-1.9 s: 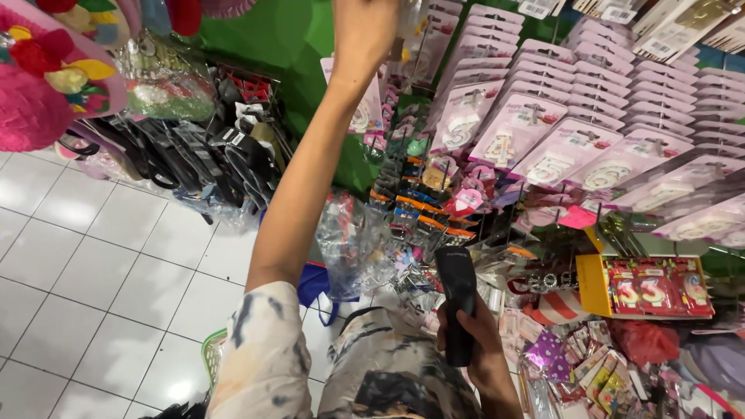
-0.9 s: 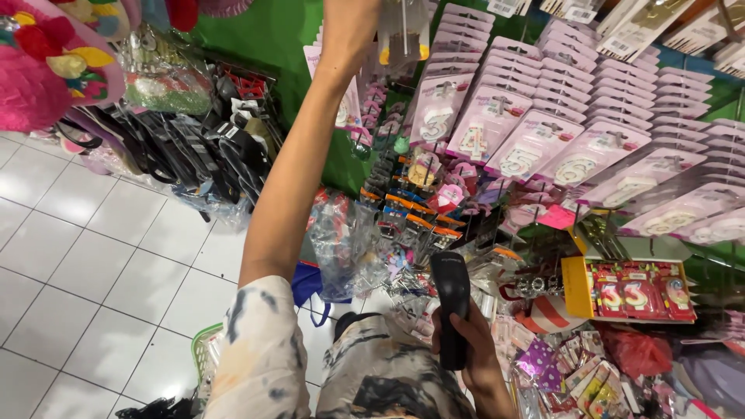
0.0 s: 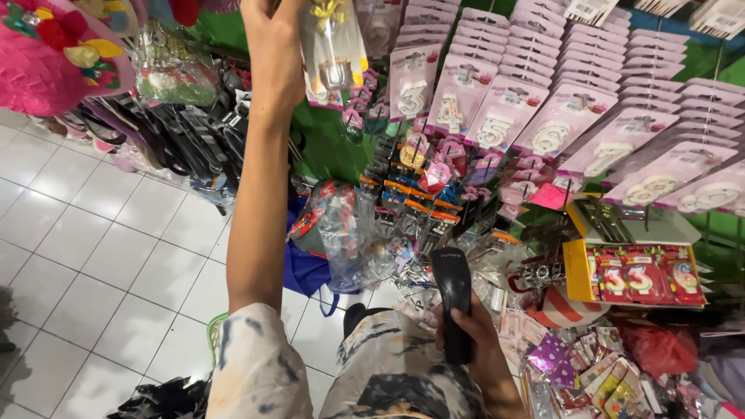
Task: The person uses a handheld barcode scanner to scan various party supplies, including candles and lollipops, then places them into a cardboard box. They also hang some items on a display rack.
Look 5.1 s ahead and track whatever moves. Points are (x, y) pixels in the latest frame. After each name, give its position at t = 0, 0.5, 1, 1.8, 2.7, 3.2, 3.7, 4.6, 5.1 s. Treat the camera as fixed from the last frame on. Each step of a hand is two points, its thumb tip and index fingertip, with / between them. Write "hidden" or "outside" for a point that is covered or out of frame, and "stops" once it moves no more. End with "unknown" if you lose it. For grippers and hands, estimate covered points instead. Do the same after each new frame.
black handheld barcode scanner: (454, 300) (537, 298) outside outside (686, 355) outside outside outside outside
stack of gold number candle packs: (333, 41) (497, 221) (739, 266) (733, 288) (608, 312) (681, 337) outside outside outside
left hand: outside (483, 229)/(474, 208) (723, 280)/(706, 251) (725, 288)/(698, 241) (602, 310)/(601, 271) (676, 348)/(679, 306) outside outside outside
right hand: (456, 311)/(446, 292) (508, 319)/(514, 297) (698, 324)/(716, 320) outside (629, 335)/(668, 337) (706, 364)/outside outside outside outside

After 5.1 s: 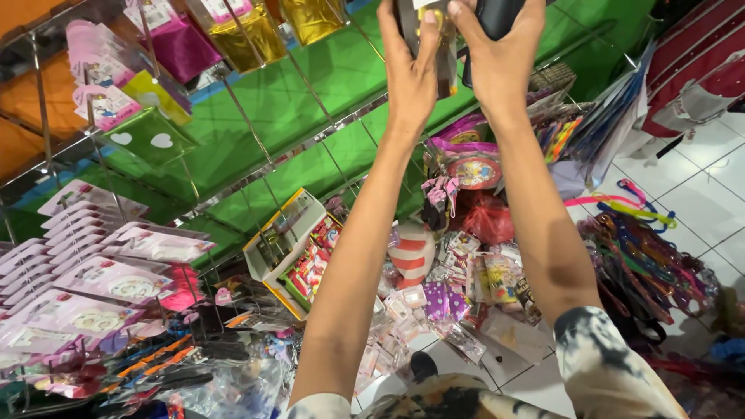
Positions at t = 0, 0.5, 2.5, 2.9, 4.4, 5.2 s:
black handheld barcode scanner: (496, 19) (487, 15) (483, 253) (473, 273) (401, 278) (420, 268)
stack of gold number candle packs: (276, 243) (276, 243) (276, 243) (276, 243) (312, 260) (384, 289)
right hand: (455, 4)/outside (447, 2)/outside (470, 276)/(473, 255) (464, 296)/(470, 275) (389, 287)/(393, 281) (411, 312)/(400, 265)

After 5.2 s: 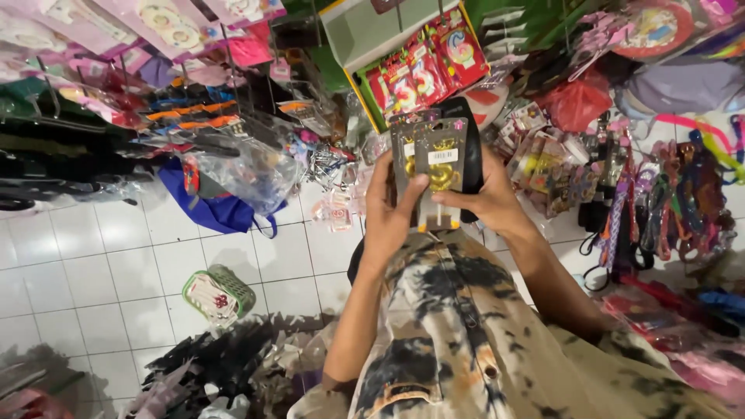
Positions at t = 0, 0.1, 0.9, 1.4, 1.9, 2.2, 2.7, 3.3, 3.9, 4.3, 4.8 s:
black handheld barcode scanner: (468, 151) (468, 145) (497, 196) (443, 240) (565, 175) (718, 192) (705, 208) (687, 204) (661, 204) (652, 202) (646, 206)
stack of gold number candle packs: (431, 166) (425, 165) (398, 151) (393, 147) (459, 135) outside outside outside outside outside outside
left hand: (420, 176)/(407, 148) (422, 176)/(409, 151) (409, 165)/(390, 137) (406, 163)/(387, 132) (460, 154)/(439, 112) outside outside outside outside outside outside
right hand: (433, 195)/(444, 136) (431, 193)/(447, 136) (504, 214)/(492, 198) (457, 260)/(430, 230) (490, 201)/(534, 177) (644, 190)/(703, 177) (662, 207)/(690, 198) (644, 207)/(665, 196) (622, 210)/(640, 200) (617, 208)/(634, 197) (612, 210)/(630, 199)

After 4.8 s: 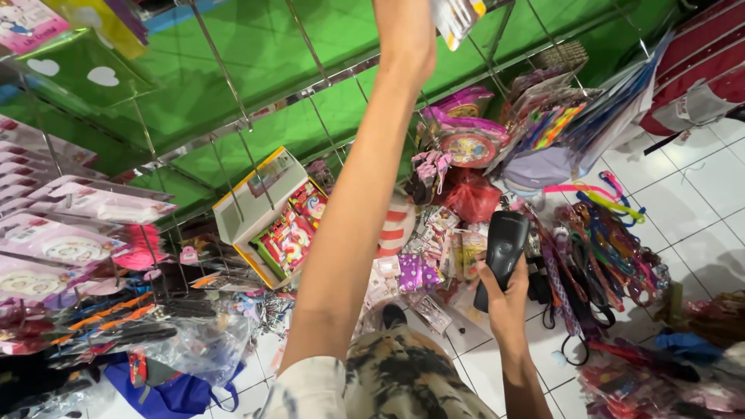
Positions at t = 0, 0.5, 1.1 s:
black handheld barcode scanner: (502, 254) (506, 250) (509, 227)
stack of gold number candle packs: (455, 17) outside (456, 196)
left hand: outside outside (465, 200)/(461, 172)
right hand: (480, 264)/(491, 251) (484, 260)/(494, 250) (480, 248)/(496, 223)

